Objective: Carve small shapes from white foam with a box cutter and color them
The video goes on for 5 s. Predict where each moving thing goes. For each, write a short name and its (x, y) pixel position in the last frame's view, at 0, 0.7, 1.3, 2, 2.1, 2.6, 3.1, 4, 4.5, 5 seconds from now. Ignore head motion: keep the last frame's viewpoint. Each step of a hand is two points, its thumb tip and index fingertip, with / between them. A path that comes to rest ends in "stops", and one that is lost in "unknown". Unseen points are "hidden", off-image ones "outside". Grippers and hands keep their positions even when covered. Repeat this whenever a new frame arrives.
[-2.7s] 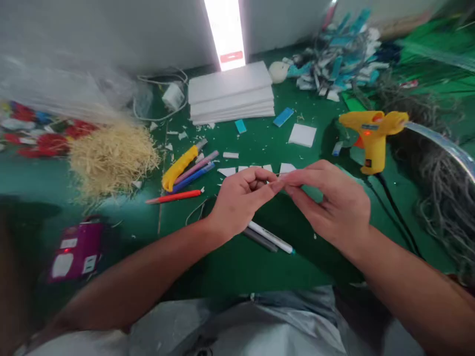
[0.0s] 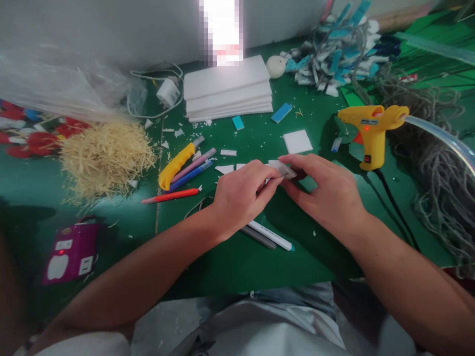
white and teal foam shapes on gray string: (275, 167) (273, 168) (250, 166) (265, 165) (265, 164) (265, 164) (275, 176) (275, 174) (273, 173) (280, 170)
left hand: (276, 177)/(277, 181) (275, 177)/(278, 180) (274, 178)/(279, 180) (275, 175)/(279, 179) (274, 175)/(279, 179) (272, 178)/(278, 179) (280, 188)/(287, 168) (271, 179)/(274, 176) (272, 177)/(272, 178) (254, 181)/(277, 183)
right hand: (285, 178)/(275, 164) (284, 179)/(272, 167) (288, 183)/(271, 170) (292, 178)/(270, 170) (292, 177)/(272, 165) (294, 176)/(271, 172) (296, 179)/(276, 162) (303, 174)/(298, 164) (350, 163)/(360, 178) (318, 162)/(314, 177)

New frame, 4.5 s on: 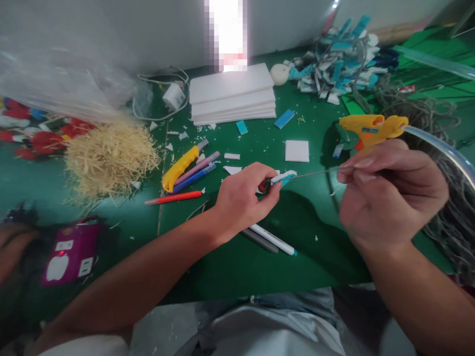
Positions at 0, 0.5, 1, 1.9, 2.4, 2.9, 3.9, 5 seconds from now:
white and teal foam shapes on gray string: (278, 178) (285, 176) (283, 174) (278, 184) (282, 190) (276, 191) (278, 187) (272, 186)
left hand: (276, 182)/(276, 182) (259, 186)/(282, 187) (286, 190)/(290, 186) (285, 166)/(285, 173) (287, 177)/(285, 182) (291, 196)/(296, 189) (298, 201)/(302, 183) (301, 187)/(297, 188)
right hand: (354, 170)/(365, 186) (322, 169)/(319, 183) (320, 174)/(315, 184) (287, 187)/(291, 182) (294, 183)/(296, 187) (295, 183)/(308, 186) (312, 181)/(333, 181) (297, 181)/(307, 185)

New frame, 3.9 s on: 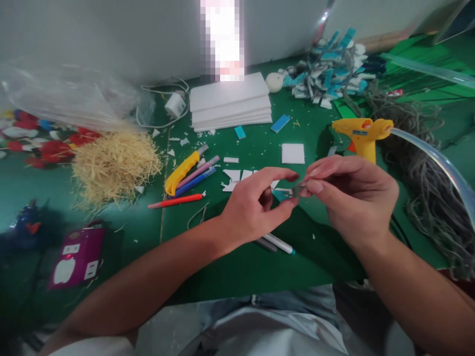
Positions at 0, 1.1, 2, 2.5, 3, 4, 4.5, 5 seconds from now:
white and teal foam shapes on gray string: (273, 188) (267, 186) (247, 177) (248, 179) (248, 178) (234, 173) (263, 193) (262, 187)
left hand: (293, 200)/(296, 184) (294, 188)/(290, 188) (291, 192)/(292, 194) (287, 207)/(291, 190) (287, 202)/(292, 187) (292, 176)/(294, 178) (280, 190)/(292, 183) (286, 185)/(288, 188)
right hand: (303, 182)/(319, 180) (290, 182)/(298, 185) (289, 185)/(297, 191) (298, 182)/(308, 191) (306, 187)/(315, 197) (294, 181)/(293, 189) (291, 188)/(289, 193) (293, 189)/(288, 185)

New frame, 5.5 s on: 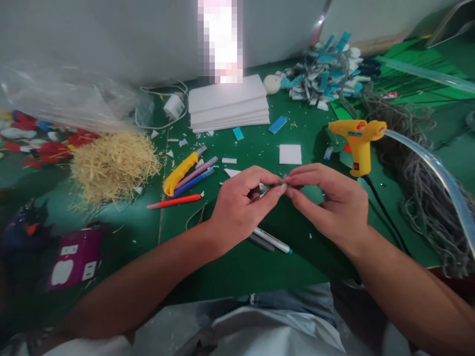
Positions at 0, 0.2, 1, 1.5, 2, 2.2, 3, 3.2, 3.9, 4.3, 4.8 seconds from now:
white and teal foam shapes on gray string: (261, 188) (261, 188) (235, 175) (261, 184) (267, 191) (268, 192) (262, 186) (261, 186) (265, 186) (264, 185) (260, 184)
left hand: (281, 187)/(280, 191) (282, 187)/(280, 190) (278, 188)/(287, 191) (285, 188)/(280, 192) (284, 181)/(278, 189) (285, 181)/(280, 187) (283, 191)/(286, 189) (283, 189)/(286, 189) (280, 184)/(284, 181) stops
right hand: (287, 189)/(285, 191) (288, 189)/(289, 197) (289, 192)/(290, 200) (293, 187)/(295, 194) (299, 190)/(304, 192) (286, 197)/(289, 201) (289, 189)/(289, 198) (291, 190)/(290, 199) (299, 188)/(295, 177) (290, 186)/(287, 186) (302, 179)/(297, 184)

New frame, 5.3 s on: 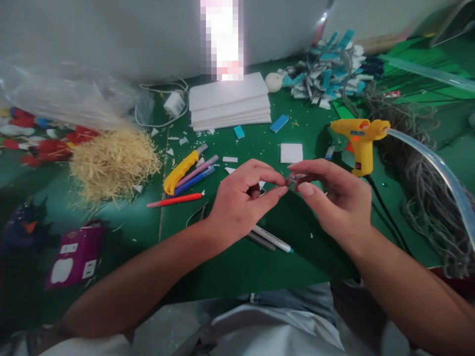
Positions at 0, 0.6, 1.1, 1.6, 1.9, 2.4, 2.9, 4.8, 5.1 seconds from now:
white and teal foam shapes on gray string: (261, 185) (267, 191) (267, 192) (263, 186) (264, 188) (264, 194) (237, 177) (290, 51) outside
left hand: (284, 189)/(284, 190) (286, 193)/(288, 195) (285, 193)/(288, 196) (285, 187)/(285, 190) (284, 187)/(286, 190) (292, 200)/(285, 193) (288, 196)/(285, 207) outside outside
right hand: (291, 185)/(290, 178) (294, 178)/(298, 169) (287, 178)/(298, 185) (320, 162)/(301, 152) (301, 161)/(288, 178) (289, 184)/(290, 199) (294, 180)/(303, 198) (275, 192)/(272, 197) (275, 189)/(272, 194)

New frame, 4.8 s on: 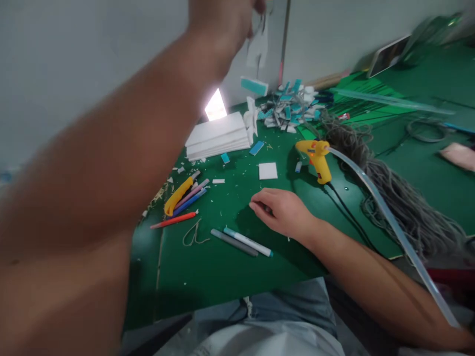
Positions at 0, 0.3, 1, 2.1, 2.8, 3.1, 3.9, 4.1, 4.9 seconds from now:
white and teal foam shapes on gray string: (253, 99) (285, 44) hidden hidden hidden hidden hidden hidden hidden
white foam square: (268, 171) (268, 171) (268, 171) (265, 170) (244, 192) (242, 192) (238, 195) (238, 195) (218, 197)
yellow box cutter: (180, 193) (180, 193) (180, 193) (182, 188) (182, 189) (179, 191) (159, 188) (167, 184) (229, 189)
left hand: outside/(248, 4) outside (190, 187)/(185, 185) (181, 202)/(182, 190) (182, 199)/(179, 185) (181, 195)/(178, 184) (154, 186)/(164, 188) (176, 194)/(177, 188) (208, 189)/(214, 171)
right hand: (251, 203)/(251, 208) (251, 201)/(251, 205) (249, 213)/(249, 211) (258, 192)/(258, 168) (246, 200)/(235, 179) (248, 198)/(236, 182) (242, 202)/(236, 187) (243, 202)/(236, 187) (227, 183)/(235, 190)

